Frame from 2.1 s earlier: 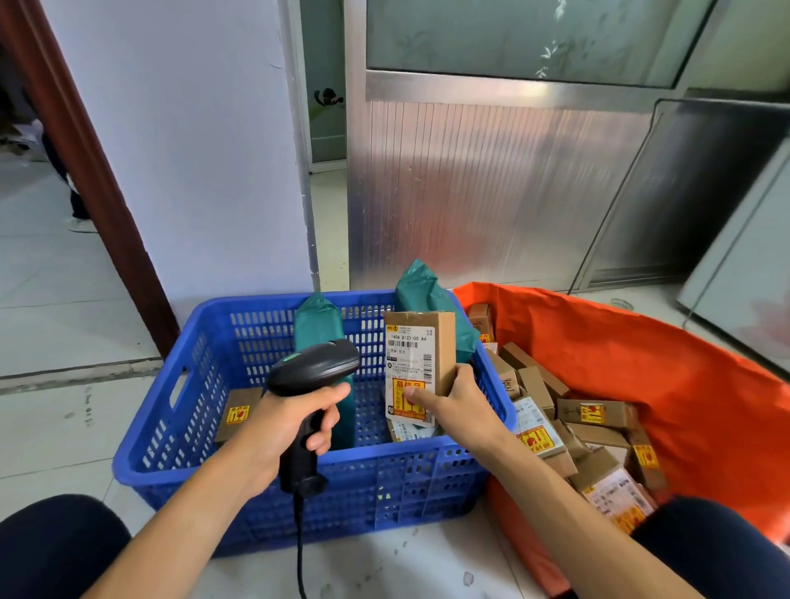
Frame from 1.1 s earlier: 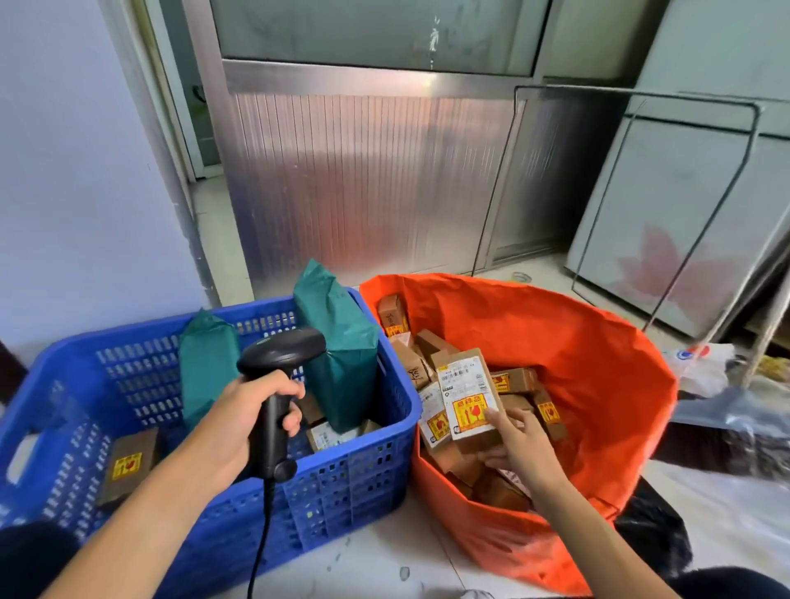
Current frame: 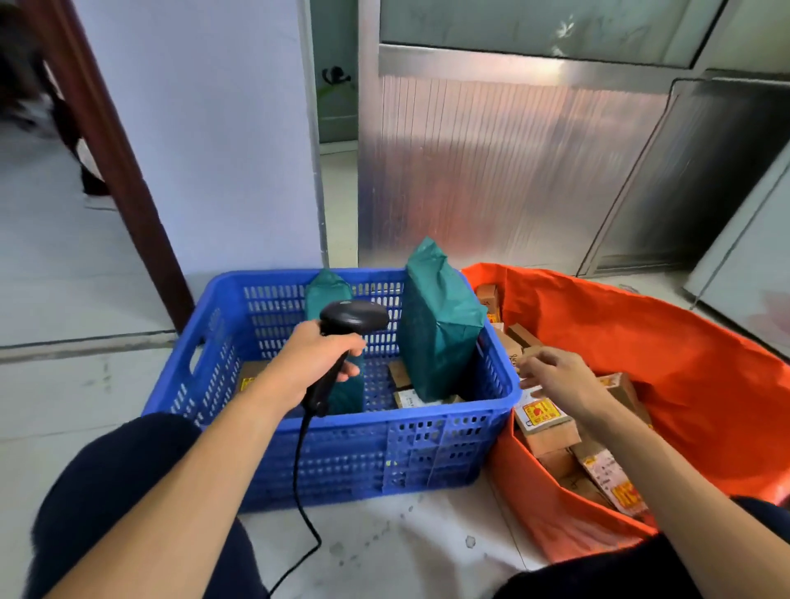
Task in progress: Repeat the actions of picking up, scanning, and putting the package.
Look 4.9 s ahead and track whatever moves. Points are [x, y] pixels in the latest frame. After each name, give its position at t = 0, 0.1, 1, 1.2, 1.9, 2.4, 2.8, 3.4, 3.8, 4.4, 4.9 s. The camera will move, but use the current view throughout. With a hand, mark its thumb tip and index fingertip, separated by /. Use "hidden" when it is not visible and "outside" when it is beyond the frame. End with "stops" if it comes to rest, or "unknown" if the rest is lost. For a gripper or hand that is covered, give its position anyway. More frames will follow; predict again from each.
black handheld barcode scanner: [339, 342] [320, 344] [257, 323] [299, 320] [335, 331] [331, 330] [331, 328] [321, 326] [286, 319] [285, 333] [313, 350]
cardboard box marked 23-8162: hidden hidden [425, 398] [425, 398] [431, 415] [433, 417] [432, 415] [421, 407] [395, 350] [394, 319] [391, 330]
left hand: [361, 347]/[360, 345] [343, 343]/[340, 342] [276, 318]/[276, 327] [317, 316]/[317, 326] [352, 326]/[350, 338] [349, 327]/[347, 336] [349, 325]/[348, 333] [339, 323]/[337, 329] [311, 320]/[310, 321] [314, 325]/[315, 323] [344, 308]/[344, 327]
right hand: [527, 363]/[518, 371] [503, 357]/[497, 367] [419, 369]/[415, 375] [426, 385]/[420, 391] [436, 397]/[452, 384] [433, 401]/[456, 389] [423, 391]/[444, 396] [416, 407]/[440, 386] [411, 359]/[434, 321] [424, 360]/[436, 312] [433, 372]/[423, 335]

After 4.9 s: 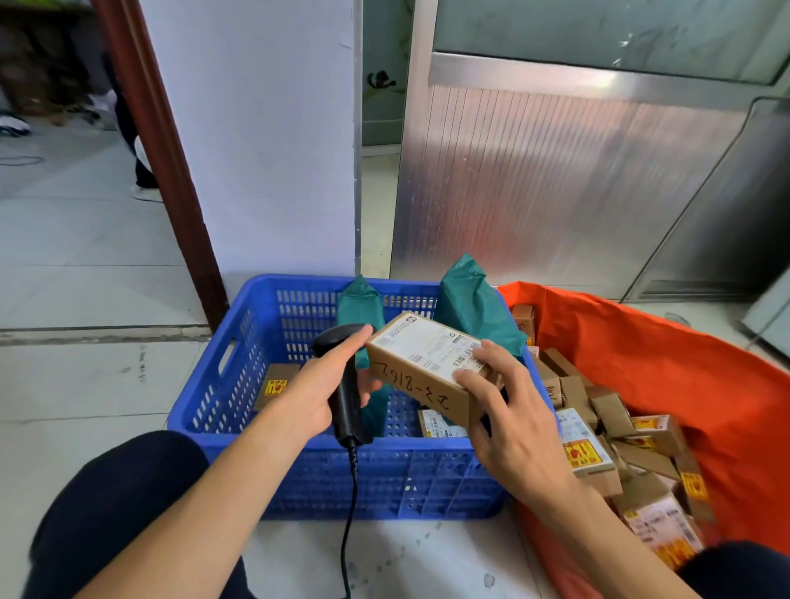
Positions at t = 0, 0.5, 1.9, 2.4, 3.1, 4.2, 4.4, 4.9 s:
black handheld barcode scanner: [343, 371] [351, 366] [394, 387] [412, 375] [412, 377] [407, 374] [405, 370] [452, 378]
cardboard box marked 23-8162: [431, 366] [435, 358] [497, 349] [513, 346] [514, 347] [516, 353] [507, 372] [605, 407]
left hand: [379, 330]/[377, 348] [389, 334]/[388, 354] [433, 380]/[430, 387] [446, 376]/[449, 376] [446, 380]/[438, 403] [441, 376]/[433, 396] [440, 370]/[433, 390] [483, 380]/[475, 398]
right hand: [469, 407]/[463, 369] [473, 391]/[514, 333] [484, 365]/[489, 354] [515, 353]/[529, 346] [514, 356]/[535, 348] [516, 361]/[537, 354] [513, 393]/[532, 378] [628, 411]/[641, 428]

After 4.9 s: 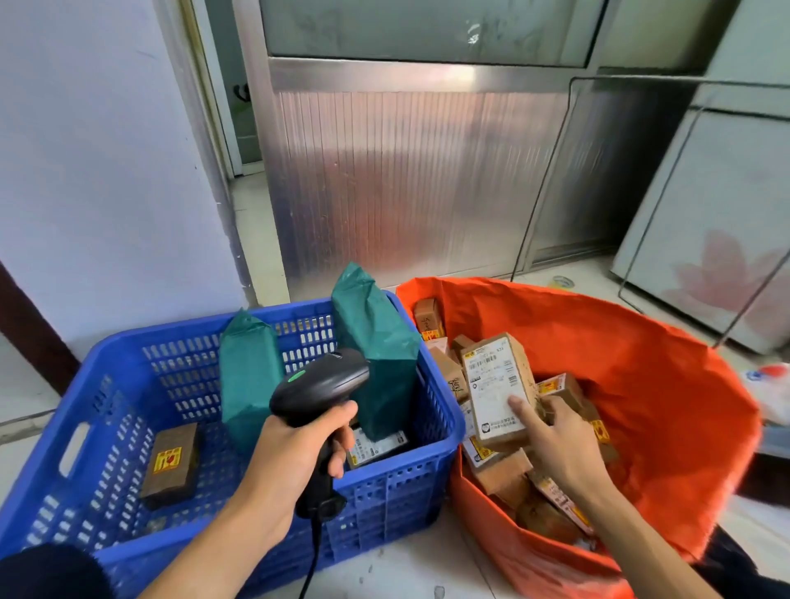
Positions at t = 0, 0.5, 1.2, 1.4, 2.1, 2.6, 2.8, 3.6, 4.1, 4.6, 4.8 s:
black handheld barcode scanner: [320, 416] [365, 413] [224, 432] [91, 463] outside [3, 440] [18, 450] [31, 460] [32, 461] [27, 425] outside
cardboard box marked 23-8162: [499, 389] [520, 398] [467, 364] stops
cardboard box with several yellow fragile stickers: [170, 464] [170, 464] [170, 464] [170, 464] [170, 464] [170, 464] [170, 464] [165, 457] [168, 451] [157, 444] [144, 428]
left hand: [356, 408]/[349, 431] [399, 408]/[393, 430] [259, 418]/[256, 437] [140, 436]/[134, 460] outside [31, 422]/[36, 429] [42, 434]/[44, 444] [52, 445]/[57, 453] [52, 445]/[57, 451] [54, 417]/[53, 423] [36, 402]/[30, 407]
right hand: [512, 392]/[532, 402] [553, 404]/[569, 400] [414, 408]/[414, 397] [324, 410]/[322, 406] [183, 457]/[184, 463] [162, 470]/[169, 476] [161, 478]/[173, 479] [157, 471]/[172, 479] [152, 468]/[187, 455] [144, 464]/[185, 430] [131, 444]/[174, 408]

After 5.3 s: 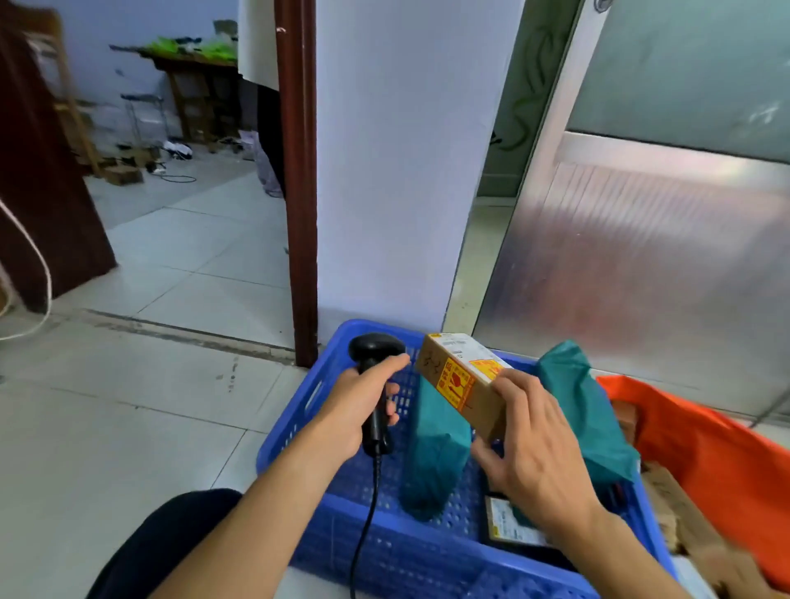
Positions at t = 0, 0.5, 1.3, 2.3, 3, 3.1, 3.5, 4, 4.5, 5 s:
black handheld barcode scanner: [375, 377] [430, 439] [511, 498] [514, 535] [533, 540] [548, 542] [610, 569] [595, 532] [567, 499] [483, 474]
cardboard box with several yellow fragile stickers: [467, 383] [512, 465] [562, 580] [655, 533] [675, 549] [686, 562] outside outside [722, 548] [687, 498]
left hand: [409, 358]/[400, 374] [477, 424]/[458, 439] [563, 527]/[538, 507] [561, 553]/[545, 571] [584, 562]/[561, 574] [600, 569]/[574, 581] outside [640, 556]/[626, 550] [610, 517]/[592, 511] [519, 486]/[511, 489]
right hand: [478, 440]/[496, 384] [526, 579]/[543, 511] outside/[544, 589] [644, 563]/[671, 543] [670, 583]/[698, 561] [680, 594]/[709, 573] outside outside [777, 595]/outside [752, 544]/[753, 541]

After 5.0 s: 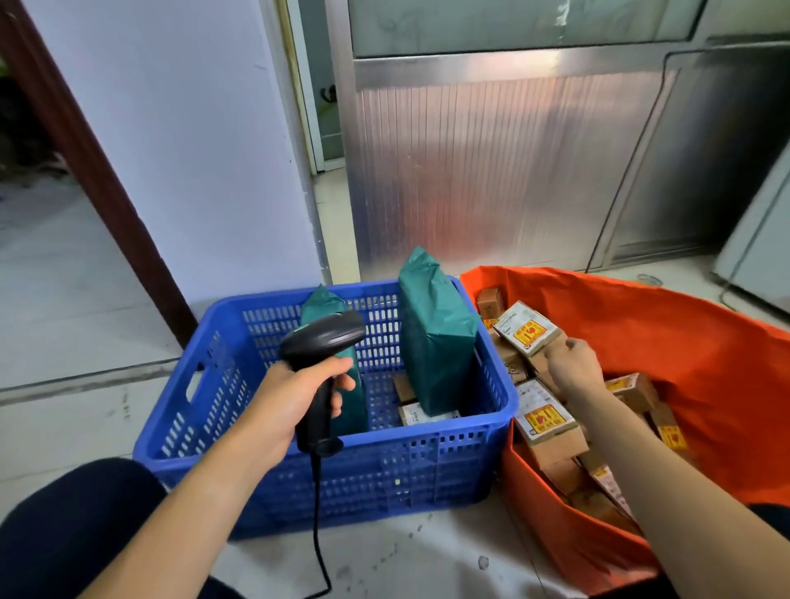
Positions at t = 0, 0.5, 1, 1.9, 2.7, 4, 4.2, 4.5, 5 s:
black handheld barcode scanner: [318, 366] [207, 355] [205, 395] [288, 341] [283, 342] [269, 339] [283, 345] [306, 344] [349, 353]
cardboard box marked 4-4003: [428, 415] [428, 415] [428, 415] [413, 411] [418, 420] [376, 372] [377, 368] [368, 371] [387, 362]
left hand: [349, 363]/[348, 369] [236, 354]/[238, 358] [226, 393]/[231, 396] [306, 331]/[311, 349] [301, 331]/[303, 350] [301, 349]/[292, 349] [316, 362]/[302, 360] [352, 368]/[330, 342] [380, 383]/[348, 348]
right hand: [554, 342]/[562, 342] [468, 335]/[462, 338] [394, 356]/[392, 362] [410, 410]/[405, 412] [407, 424]/[399, 400] [381, 391]/[401, 335] [376, 374]/[410, 325] [375, 355]/[413, 329] [408, 321]/[420, 340]

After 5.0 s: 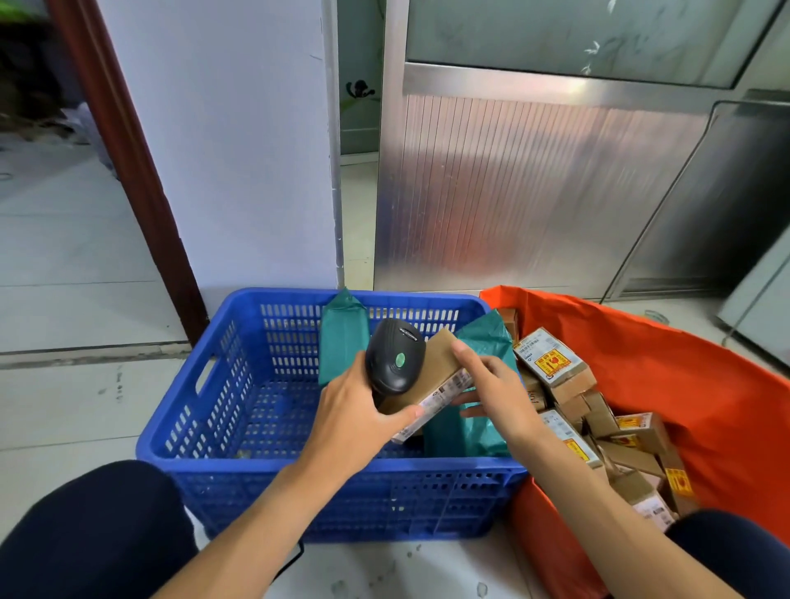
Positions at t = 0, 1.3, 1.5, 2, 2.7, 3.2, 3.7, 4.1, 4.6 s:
black handheld barcode scanner: [390, 371] [364, 385] [379, 392] [374, 389] [394, 391] [461, 386] [472, 371] [458, 368] [445, 368]
cardboard box marked 4-4003: [427, 384] [474, 359] [488, 357] [491, 355] [506, 368] [576, 378] [572, 375] [583, 375] [591, 403]
left hand: [422, 407]/[389, 365] [396, 380]/[396, 390] [414, 387]/[412, 397] [410, 388]/[391, 418] [428, 390]/[423, 402] [492, 394]/[490, 400] [498, 377]/[497, 379] [482, 373]/[481, 379] [469, 373]/[467, 380]
right hand: [456, 345]/[457, 363] [454, 385]/[475, 367] [466, 380]/[493, 364] [471, 380]/[499, 368] [488, 389]/[514, 379] [581, 416]/[607, 381] [579, 396]/[604, 383] [584, 373]/[613, 383] [631, 400]/[631, 417]

